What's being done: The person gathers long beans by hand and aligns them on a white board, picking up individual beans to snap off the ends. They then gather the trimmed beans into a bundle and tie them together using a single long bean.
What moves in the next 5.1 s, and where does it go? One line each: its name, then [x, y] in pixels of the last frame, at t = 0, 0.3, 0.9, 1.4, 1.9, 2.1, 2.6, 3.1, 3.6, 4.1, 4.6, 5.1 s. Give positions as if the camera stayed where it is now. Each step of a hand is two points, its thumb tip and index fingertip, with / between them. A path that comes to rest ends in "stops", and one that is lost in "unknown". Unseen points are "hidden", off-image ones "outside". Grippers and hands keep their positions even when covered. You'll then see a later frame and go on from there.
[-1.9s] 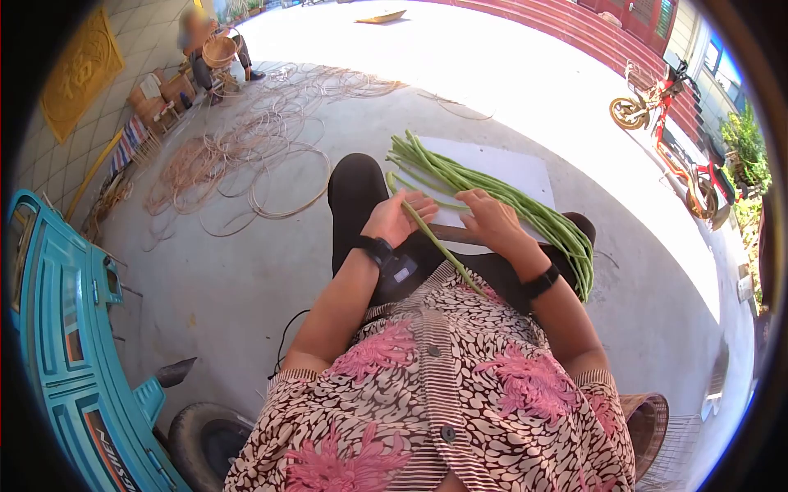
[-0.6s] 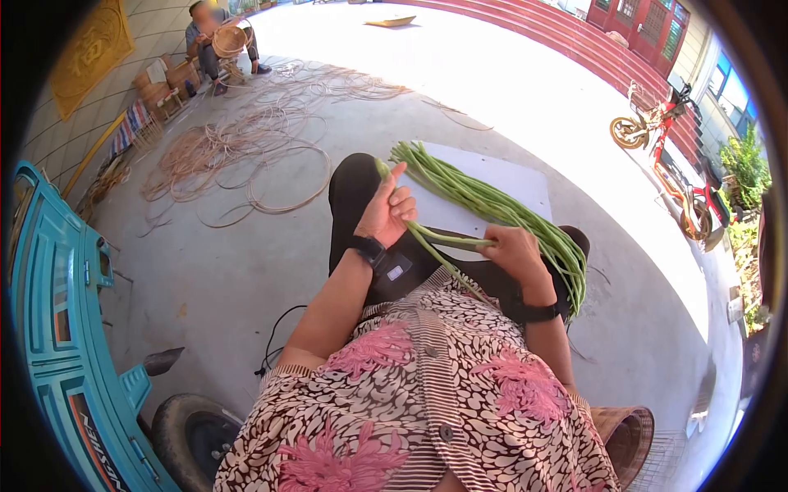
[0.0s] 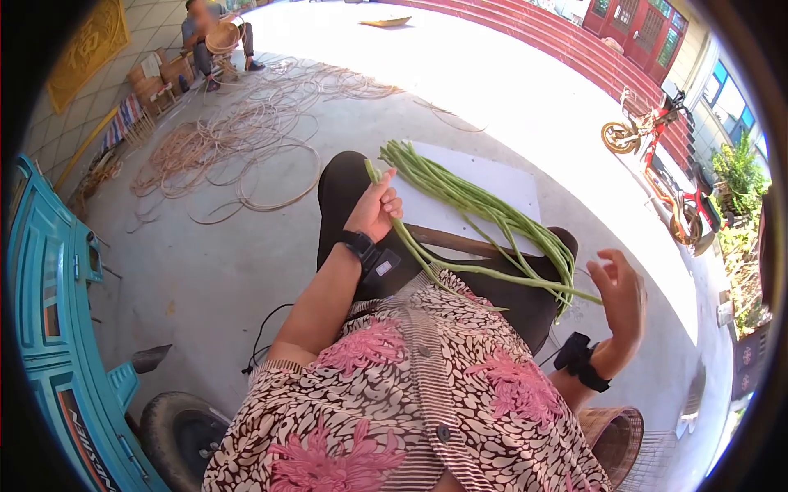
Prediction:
bunch of green long beans: [480, 203] [480, 203] [480, 203] [480, 203] [471, 202] [471, 203] [454, 212] [464, 210] [440, 240] [438, 252] [434, 252] [429, 249]
left hand: [385, 174]/[395, 172] [393, 182]/[399, 174] [398, 187]/[404, 182] [403, 189]/[412, 189] [395, 180]/[411, 178] [393, 178]/[409, 174] [391, 177]/[396, 179] [386, 175]/[399, 171] [381, 172]/[391, 179] [396, 186]/[405, 190] [392, 184]/[404, 180] [386, 178]/[398, 174]
right hand: [594, 266]/[601, 260] [474, 213]/[477, 201] [471, 191]/[478, 186] [491, 172]/[495, 167] [455, 254]/[454, 246] [455, 255]/[453, 248] [476, 213]/[476, 213] [448, 236]/[452, 234] [480, 240]/[485, 249] [477, 221]/[484, 214] [459, 241]/[462, 236] [456, 244]/[457, 242]

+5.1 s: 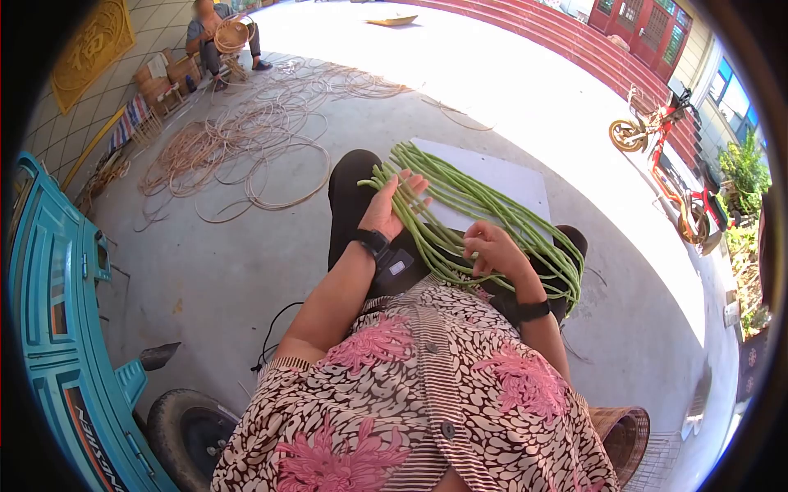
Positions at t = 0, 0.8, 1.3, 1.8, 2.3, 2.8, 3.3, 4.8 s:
bunch of green long beans: [441, 246] [442, 249] [442, 244] [442, 244] [452, 251] [452, 253] [447, 253] [456, 255]
left hand: [397, 176]/[409, 172] [404, 183]/[411, 188] [402, 182]/[416, 181] [402, 176]/[411, 175] [407, 181]/[411, 187] [406, 184]/[411, 191] [405, 181]/[416, 184] [410, 187]/[416, 189]
right hand: [466, 241]/[467, 240] [457, 215]/[465, 207] [457, 236]/[462, 235] [456, 238]/[460, 240] [490, 208]/[495, 198] [495, 196]/[498, 190] [458, 249]/[459, 244] [472, 201]/[478, 194]

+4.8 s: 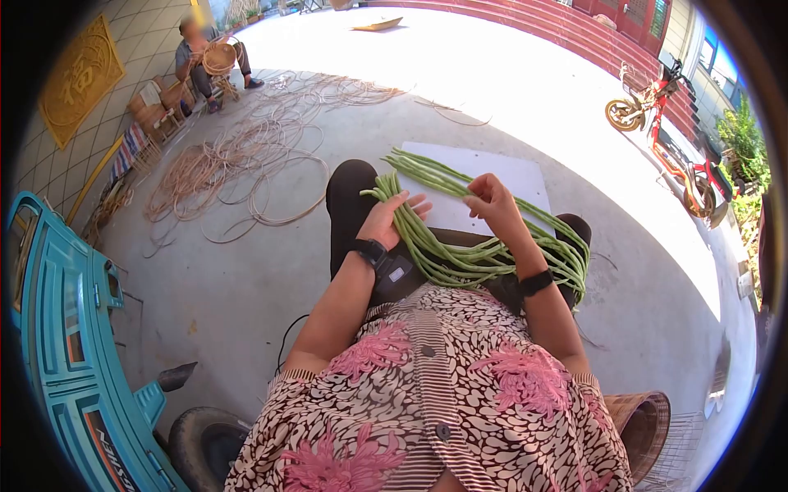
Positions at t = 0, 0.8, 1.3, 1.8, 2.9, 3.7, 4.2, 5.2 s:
right hand: [465, 200]/[471, 192] [474, 264]/[475, 251] [471, 258]/[470, 244] [476, 203]/[481, 191] [460, 204]/[463, 200] [462, 244]/[460, 240] [469, 207]/[472, 196] [464, 236]/[463, 233]

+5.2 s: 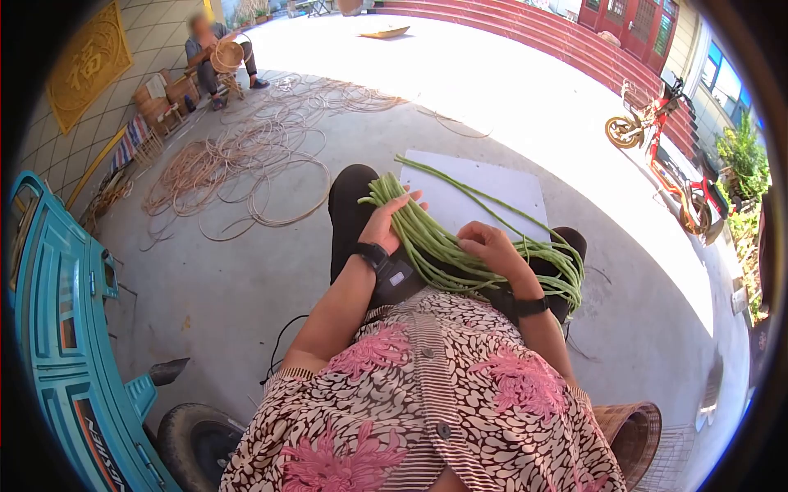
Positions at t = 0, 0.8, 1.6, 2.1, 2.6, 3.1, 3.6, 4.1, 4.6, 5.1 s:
bunch of green long beans: [453, 253] [459, 251] [453, 247] [454, 249] [475, 214] [484, 211] [493, 223] [499, 220] stops
left hand: [404, 197]/[409, 189] [405, 199]/[409, 196] [404, 195]/[418, 190] [407, 197]/[407, 190] [451, 143]/[447, 129] [422, 115]/[420, 116] [409, 162]/[415, 166] [394, 130]/[387, 140] [421, 189]/[426, 201] [403, 189]/[408, 192]
right hand: [463, 244]/[462, 241] [470, 217]/[477, 210] [471, 246]/[470, 239] [472, 252]/[472, 241] [467, 281]/[457, 218] [503, 278]/[494, 254] [585, 259]/[587, 239] [487, 252]/[488, 246] [480, 276]/[480, 271] [535, 291]/[534, 288]

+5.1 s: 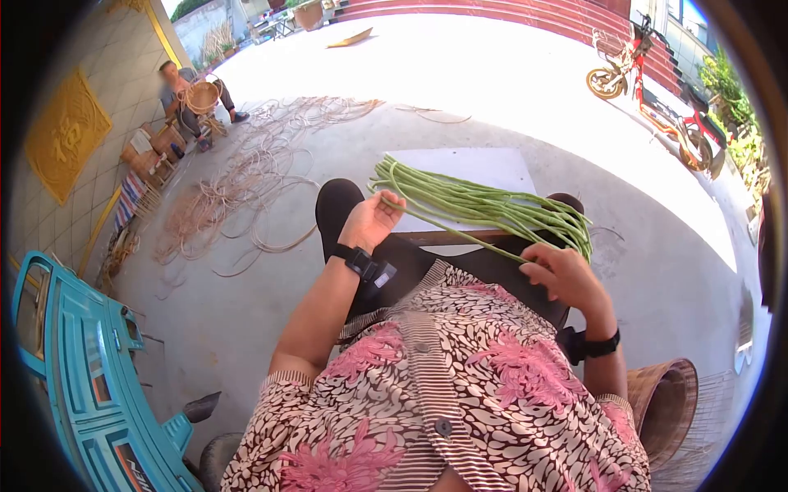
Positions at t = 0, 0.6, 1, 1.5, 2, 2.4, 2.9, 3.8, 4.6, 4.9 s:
right hand: [528, 267]/[528, 264] [461, 231]/[461, 218] [432, 213]/[438, 208] [423, 238]/[430, 235] [425, 249]/[427, 243] [452, 201]/[454, 192] [436, 227]/[435, 215] [447, 214]/[449, 201] [441, 218]/[446, 211] [442, 204]/[449, 201]

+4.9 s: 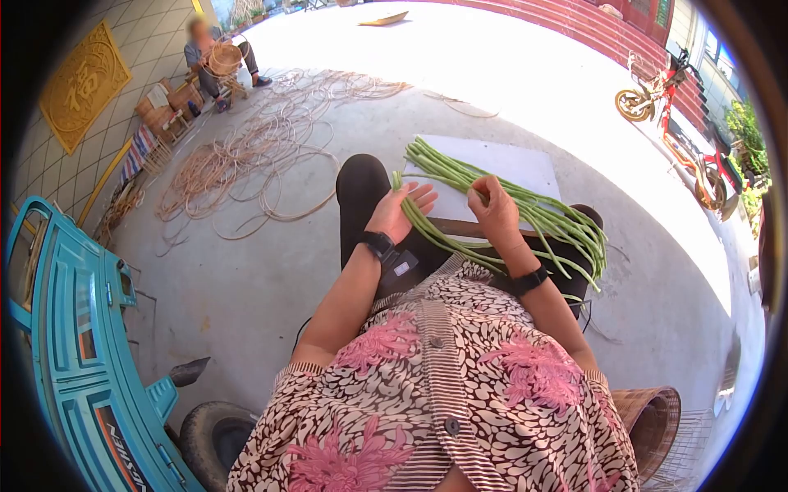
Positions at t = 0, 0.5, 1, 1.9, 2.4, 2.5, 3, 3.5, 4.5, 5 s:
right hand: [469, 196]/[476, 194] [460, 230]/[464, 224] [464, 213]/[467, 211] [487, 204]/[492, 196] [478, 208]/[480, 199] [478, 209]/[480, 200] [474, 196]/[479, 186] [454, 232]/[457, 226] [463, 212]/[465, 213] [448, 230]/[455, 212]

